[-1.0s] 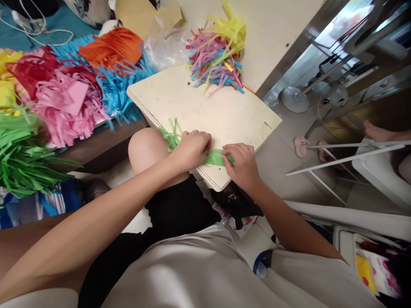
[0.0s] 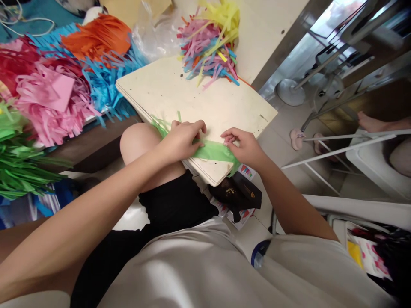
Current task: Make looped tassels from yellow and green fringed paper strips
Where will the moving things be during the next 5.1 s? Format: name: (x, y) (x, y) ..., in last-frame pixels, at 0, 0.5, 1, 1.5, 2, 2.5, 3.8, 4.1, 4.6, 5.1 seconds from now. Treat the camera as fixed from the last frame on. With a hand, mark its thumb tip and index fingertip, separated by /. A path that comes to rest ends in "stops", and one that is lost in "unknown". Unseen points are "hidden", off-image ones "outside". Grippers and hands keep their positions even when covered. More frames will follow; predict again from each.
green fringed paper strip: (211, 151) (211, 150) (210, 150) (211, 150) (210, 150) (210, 151) (203, 144) (197, 141) (202, 142) (212, 152)
left hand: (199, 144)/(202, 135) (201, 147)/(203, 141) (202, 143)/(199, 145) (203, 143)/(200, 144) (203, 141)/(200, 144) (202, 141)/(200, 143) (222, 177)/(215, 148) (221, 176)/(216, 149) (213, 178)/(216, 149) (207, 160)/(207, 151)
right hand: (226, 143)/(219, 139) (221, 148)/(219, 140) (225, 147)/(223, 147) (225, 146)/(223, 147) (226, 145)/(223, 147) (226, 146)/(223, 146) (224, 144)/(223, 145) (222, 156)/(217, 145) (215, 170)/(214, 153) (221, 169)/(219, 160)

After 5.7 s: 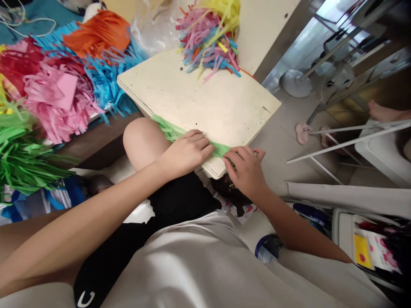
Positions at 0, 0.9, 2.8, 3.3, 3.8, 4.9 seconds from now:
green fringed paper strip: (216, 149) (214, 147) (209, 148) (233, 139) (226, 139) (216, 145)
left hand: (206, 151)/(202, 153) (205, 142)/(197, 145) (207, 130)/(198, 139) (219, 140)/(215, 141) (211, 139)/(204, 140) (205, 138)/(198, 142)
right hand: (225, 158)/(225, 158) (229, 146)/(236, 154) unknown

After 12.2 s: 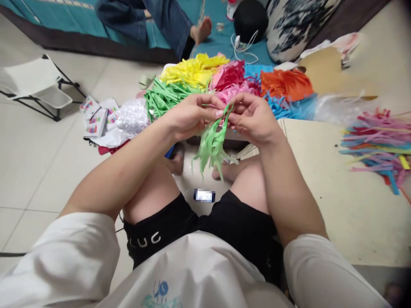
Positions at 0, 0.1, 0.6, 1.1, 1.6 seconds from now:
left hand: (229, 115)/(220, 110) (228, 116)/(219, 111) (237, 119)/(223, 115) (232, 130)/(222, 116) (242, 132)/(226, 117)
right hand: (225, 117)/(228, 105) (224, 121)/(225, 106) (225, 121)/(229, 110) (231, 127)/(229, 116) (238, 117)/(244, 113)

